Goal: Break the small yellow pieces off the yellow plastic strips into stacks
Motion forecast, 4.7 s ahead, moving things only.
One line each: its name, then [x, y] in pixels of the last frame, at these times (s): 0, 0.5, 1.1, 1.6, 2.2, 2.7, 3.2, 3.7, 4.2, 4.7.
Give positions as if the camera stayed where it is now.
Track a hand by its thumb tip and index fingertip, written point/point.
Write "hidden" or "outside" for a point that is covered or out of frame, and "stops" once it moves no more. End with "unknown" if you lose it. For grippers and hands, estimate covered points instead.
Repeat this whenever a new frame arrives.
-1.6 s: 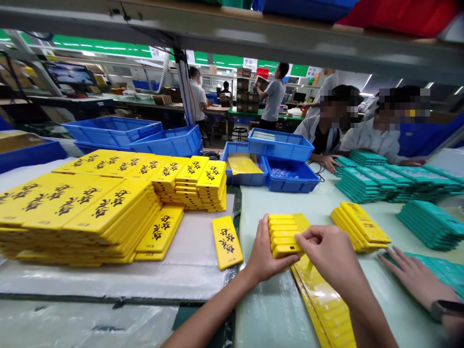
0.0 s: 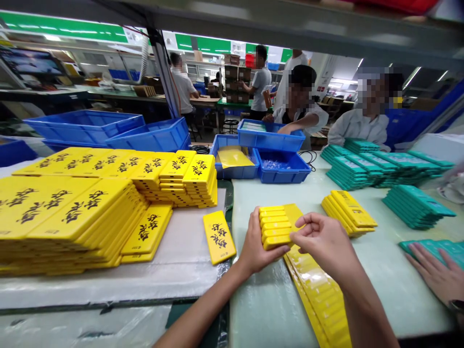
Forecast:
right hand: [292, 235]/[296, 229] [283, 220]/[283, 213] [289, 216]/[290, 223] [283, 214]/[282, 220] [276, 228]/[278, 236] [267, 216]/[267, 221] [286, 220]/[288, 227] [265, 212]/[261, 215] [262, 204]/[259, 209] [264, 207]/[261, 212]

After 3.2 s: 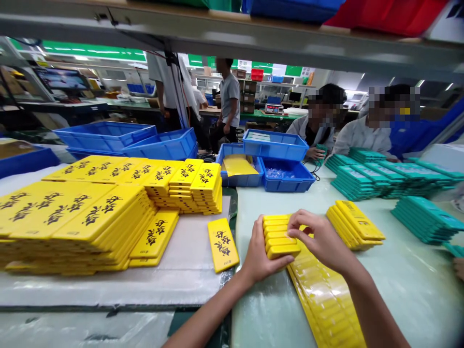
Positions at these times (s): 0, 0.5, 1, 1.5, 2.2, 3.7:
right hand: [290, 230]/[292, 237] [269, 221]/[265, 224] [266, 213]/[263, 217] [268, 216]/[265, 220] [278, 215]/[275, 222] [285, 207]/[285, 212]

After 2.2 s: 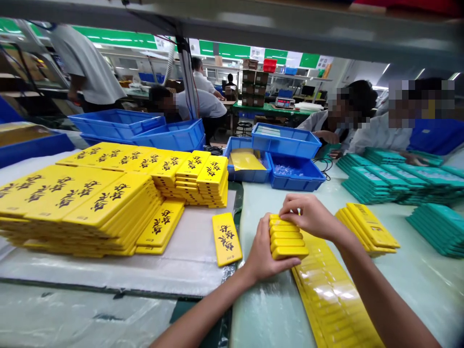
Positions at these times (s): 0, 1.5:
right hand: [285, 214]/[282, 220] [293, 205]/[292, 211]

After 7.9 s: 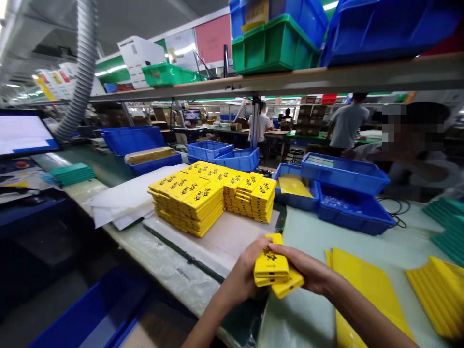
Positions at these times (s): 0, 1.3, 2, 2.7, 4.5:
stack of yellow plastic cases: [274, 263] [318, 265] [305, 242] [307, 243] [326, 258]
left hand: [269, 269]/[272, 247] [268, 200]/[251, 199] [269, 202]/[246, 191] [266, 201]/[258, 187] [314, 215]/[325, 226]
right hand: [268, 241]/[263, 258] [306, 271]/[308, 257] [293, 248]/[296, 232] [296, 250]/[298, 235] [313, 271]/[328, 232]

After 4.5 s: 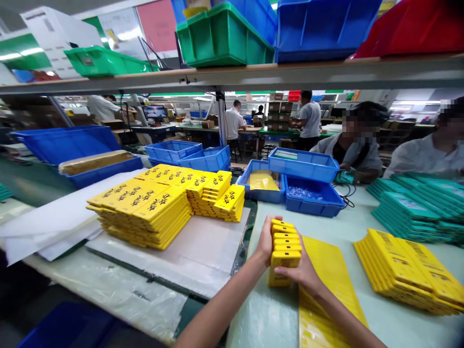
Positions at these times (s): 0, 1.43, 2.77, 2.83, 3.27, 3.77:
left hand: [275, 211]/[287, 220] [275, 215]/[289, 225] [293, 268]/[276, 217] stops
right hand: [274, 266]/[290, 225] [276, 266]/[290, 227] [343, 264]/[336, 265] [344, 271]/[336, 271] [334, 272]/[338, 274] [302, 232]/[307, 232]

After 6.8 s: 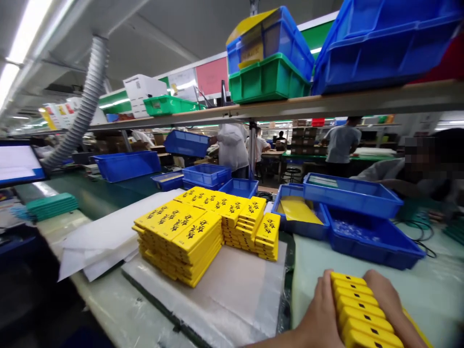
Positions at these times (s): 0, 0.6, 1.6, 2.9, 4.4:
small yellow sticker strip: hidden [362, 263] [351, 267] [374, 277] [351, 272]
left hand: outside/[330, 272] outside/[330, 264] outside/[335, 265] outside/[336, 267] outside/[340, 268]
right hand: [362, 286]/[368, 292] [367, 258]/[365, 258] [355, 263]/[356, 261] [360, 265]/[366, 267] [363, 276]/[360, 274]

